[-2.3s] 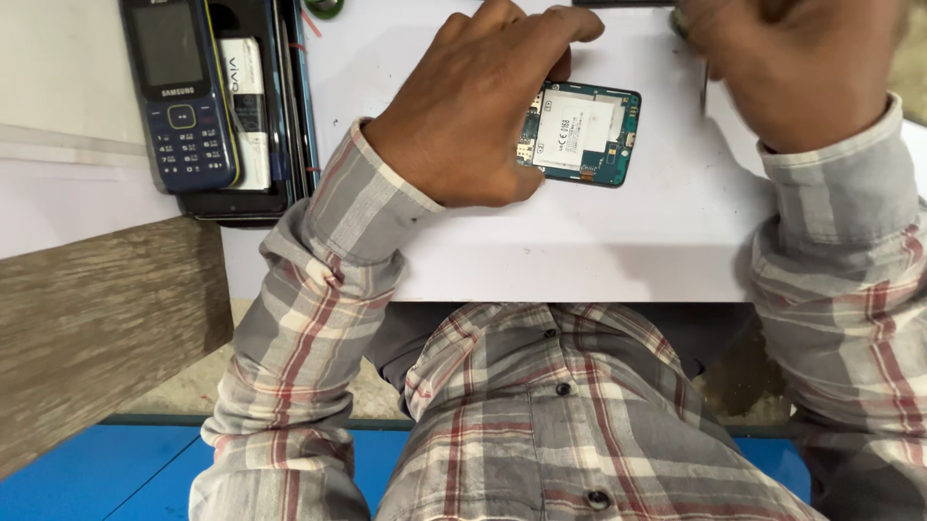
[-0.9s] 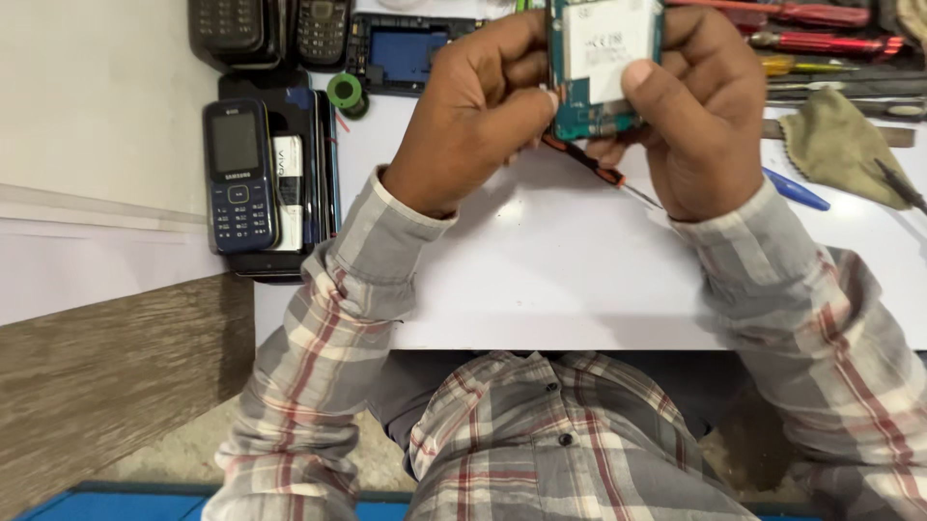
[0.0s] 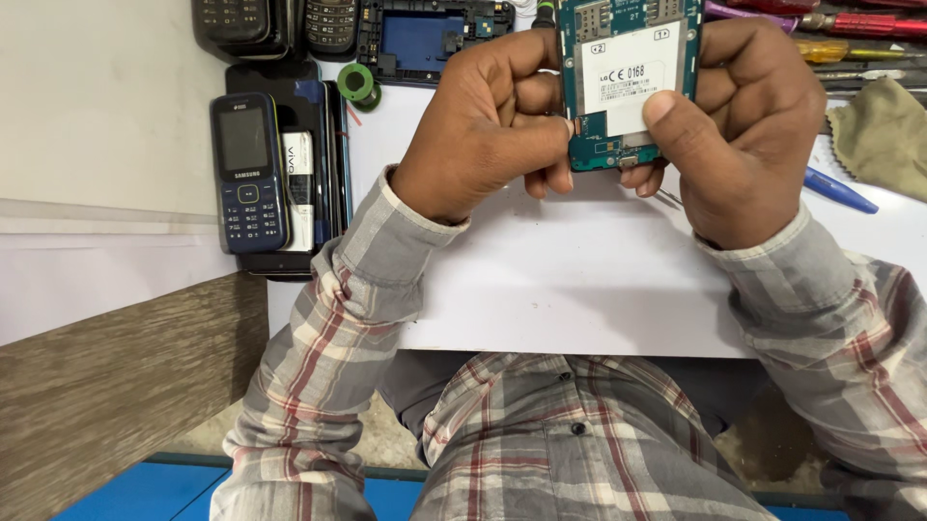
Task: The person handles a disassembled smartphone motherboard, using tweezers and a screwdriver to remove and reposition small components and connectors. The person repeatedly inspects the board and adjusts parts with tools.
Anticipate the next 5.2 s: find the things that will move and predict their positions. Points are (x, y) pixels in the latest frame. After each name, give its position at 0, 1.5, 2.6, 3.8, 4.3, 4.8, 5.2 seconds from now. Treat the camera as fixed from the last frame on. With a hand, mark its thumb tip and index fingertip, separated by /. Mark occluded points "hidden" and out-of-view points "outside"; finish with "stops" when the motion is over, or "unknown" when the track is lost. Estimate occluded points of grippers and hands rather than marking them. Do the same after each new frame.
opened smartphone with green motherboard: (630, 51) (618, 52) (614, 45) (597, 62) (626, 46) (557, 80) (548, 90)
left hand: (566, 129)/(598, 49) (556, 126)/(587, 65) (550, 118)/(580, 55) (555, 126)/(578, 61) (555, 125)/(590, 61) (534, 89)/(573, 61) (570, 163)/(592, 9)
right hand: (666, 96)/(675, 59) (650, 100)/(665, 68) (644, 96)/(663, 68) (613, 118)/(658, 89) (671, 91)/(666, 72) (629, 125)/(602, 105) (642, 102)/(590, 109)

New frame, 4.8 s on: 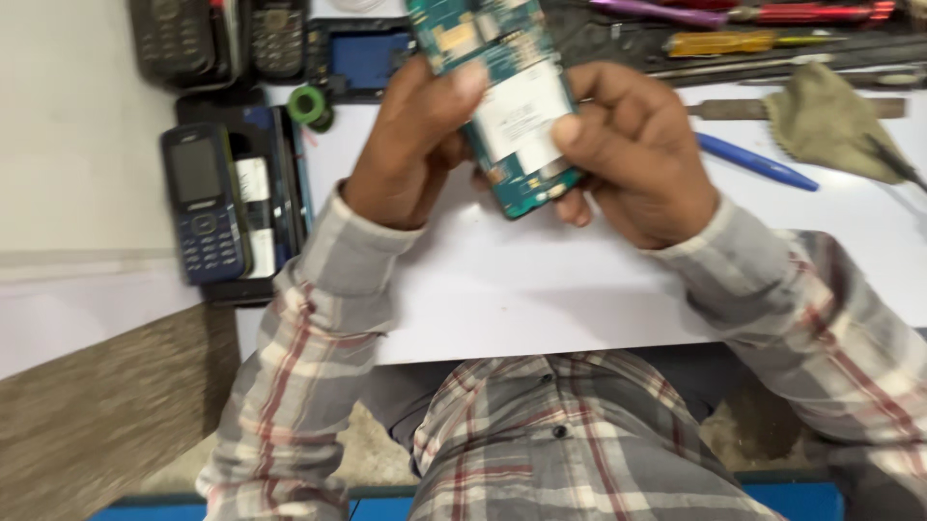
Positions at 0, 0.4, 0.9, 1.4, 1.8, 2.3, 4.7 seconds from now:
opened smartphone with green motherboard: (497, 84) (489, 94) (498, 79) (509, 71) (516, 64) (522, 57) (518, 79)
left hand: (471, 94)/(513, 64) (514, 163)/(522, 13) (518, 158)/outside (529, 154)/outside (538, 146)/outside (543, 139)/outside (539, 173)/(541, 4)
right hand: (570, 121)/(545, 104) (579, 97)/(535, 108) outside outside outside outside outside

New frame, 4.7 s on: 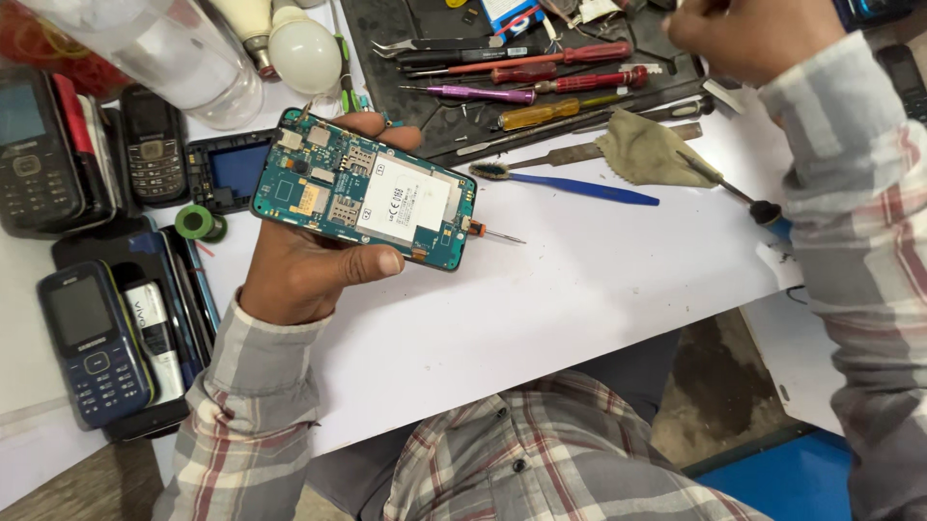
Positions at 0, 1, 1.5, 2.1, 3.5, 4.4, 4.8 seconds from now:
opened smartphone with green motherboard: (365, 188) (370, 195) (371, 196) (370, 200) (369, 203) stops
small thin metal blade: hidden (626, 72) (633, 79) (640, 88) (624, 88) stops
left hand: (401, 264)/(373, 123) (408, 271)/(378, 125) (408, 272)/(379, 126) (407, 276)/(380, 129) (408, 275)/(377, 132) (410, 284)/(385, 139) (407, 285)/(381, 137)
right hand: (671, 28)/(682, 31) (667, 89)/(644, 79) (652, 93)/(636, 80) (660, 75)/(683, 79) (614, 85)/(665, 79) (624, 92)/(652, 67) (623, 95)/(655, 77)

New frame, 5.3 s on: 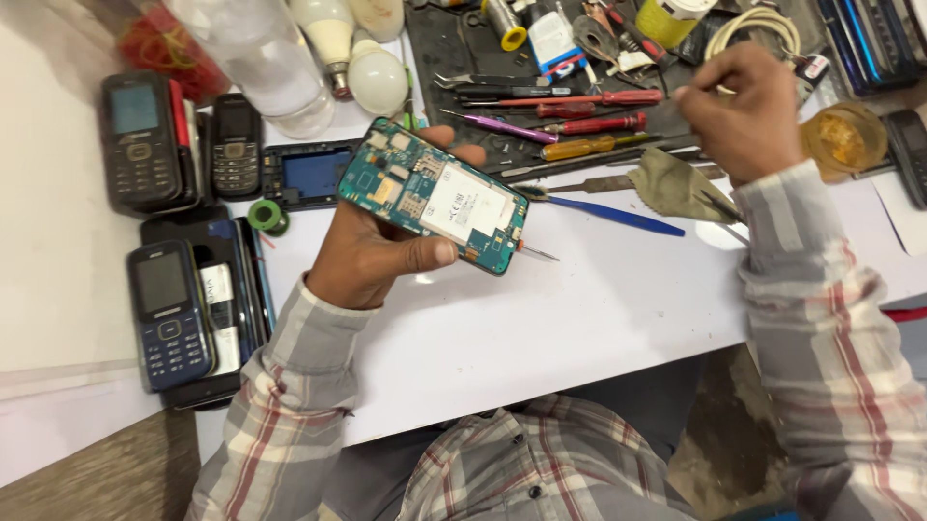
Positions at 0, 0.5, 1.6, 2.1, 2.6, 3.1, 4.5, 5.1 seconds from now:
opened smartphone with green motherboard: (433, 195) (410, 174) (408, 189) stops
small thin metal blade: (665, 113) (568, 190) (485, 255) (488, 274) (482, 270) (477, 263) (477, 258) (482, 248)
left hand: (454, 252)/(443, 132) (349, 167)/(435, 130) (406, 269)/(428, 127) (428, 278)/(414, 122) (435, 288)/(405, 131) (438, 286)/(398, 136) (443, 286)/(401, 138) (444, 286)/(407, 135)
right hand: (672, 88)/(694, 79) (592, 175)/(592, 165) (515, 273)/(506, 261) (499, 279)/(509, 268) (490, 277)/(503, 272) (485, 273)/(498, 268) (487, 262)/(494, 257) (487, 254)/(505, 249)

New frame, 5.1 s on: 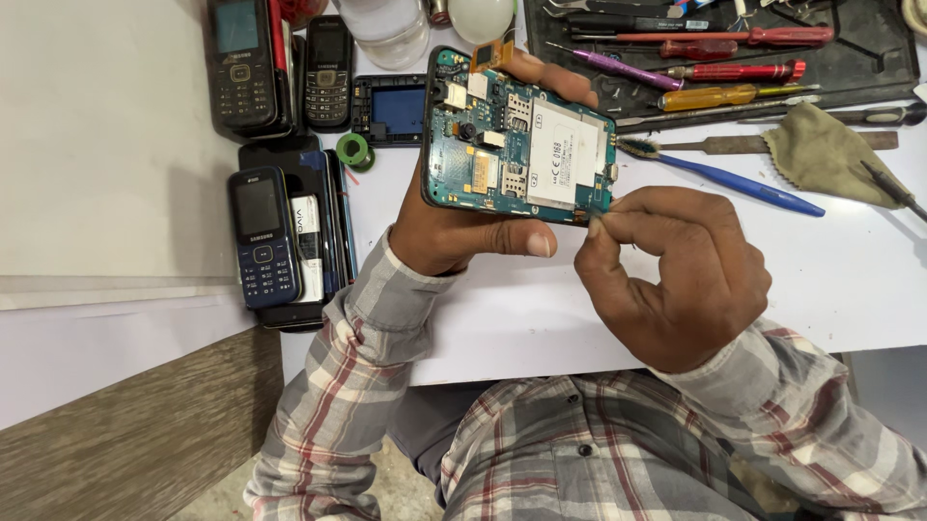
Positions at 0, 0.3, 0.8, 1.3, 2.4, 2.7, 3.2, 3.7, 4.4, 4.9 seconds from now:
opened smartphone with green motherboard: (521, 139) (528, 142) (572, 106) (586, 118) (584, 123) (580, 122) (577, 119) (613, 59) outside outside
small thin metal blade: (595, 216) (611, 206) (652, 181) (609, 189) (598, 184) (594, 184) (590, 184) hidden hidden hidden
left hand: (554, 253)/(535, 78) (552, 248)/(540, 70) (540, 135)/(564, 106) (556, 143)/(577, 116) (567, 153)/(581, 140) (566, 150)/(578, 137) (564, 151)/(575, 136) (562, 94)/(587, 38) (674, 12)/outside (724, 10)/outside
right hand: (598, 223)/(625, 219) (618, 208)/(646, 203) (668, 196)/(664, 162) (626, 195)/(632, 191) (611, 190)/(623, 184) (609, 189)/(612, 184) (610, 188)/(609, 182) (785, 40)/(746, 49) outside unknown

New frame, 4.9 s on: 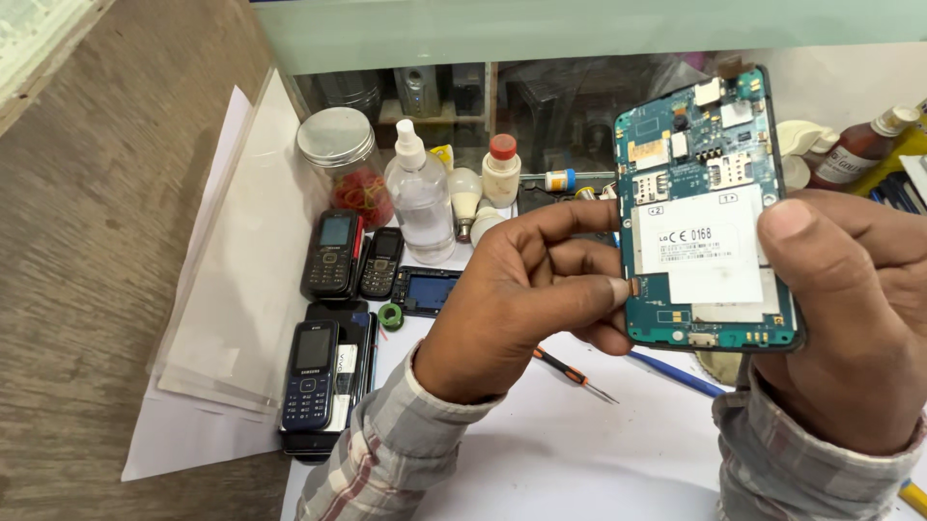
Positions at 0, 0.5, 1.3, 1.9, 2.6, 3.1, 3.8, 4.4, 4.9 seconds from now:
opened smartphone with green motherboard: (704, 210) (712, 216) (678, 211) (672, 212) (665, 207) (668, 205) (546, 164) (509, 218) (500, 224)
left hand: (614, 287)/(634, 219) (615, 286)/(636, 229) (614, 280)/(628, 216) (608, 281)/(625, 220) (605, 279)/(625, 217) (593, 245)/(625, 216) (480, 164)/(500, 156) (387, 184)/(436, 201) (328, 190)/(371, 192)
right hand: (796, 212)/(731, 216) (813, 195)/(725, 213) (762, 200)/(718, 246) (754, 199)/(710, 236) (740, 200)/(701, 231) (746, 198)/(705, 226) (714, 171)/(688, 166) (562, 332)/(557, 319) (657, 287)/(651, 283)

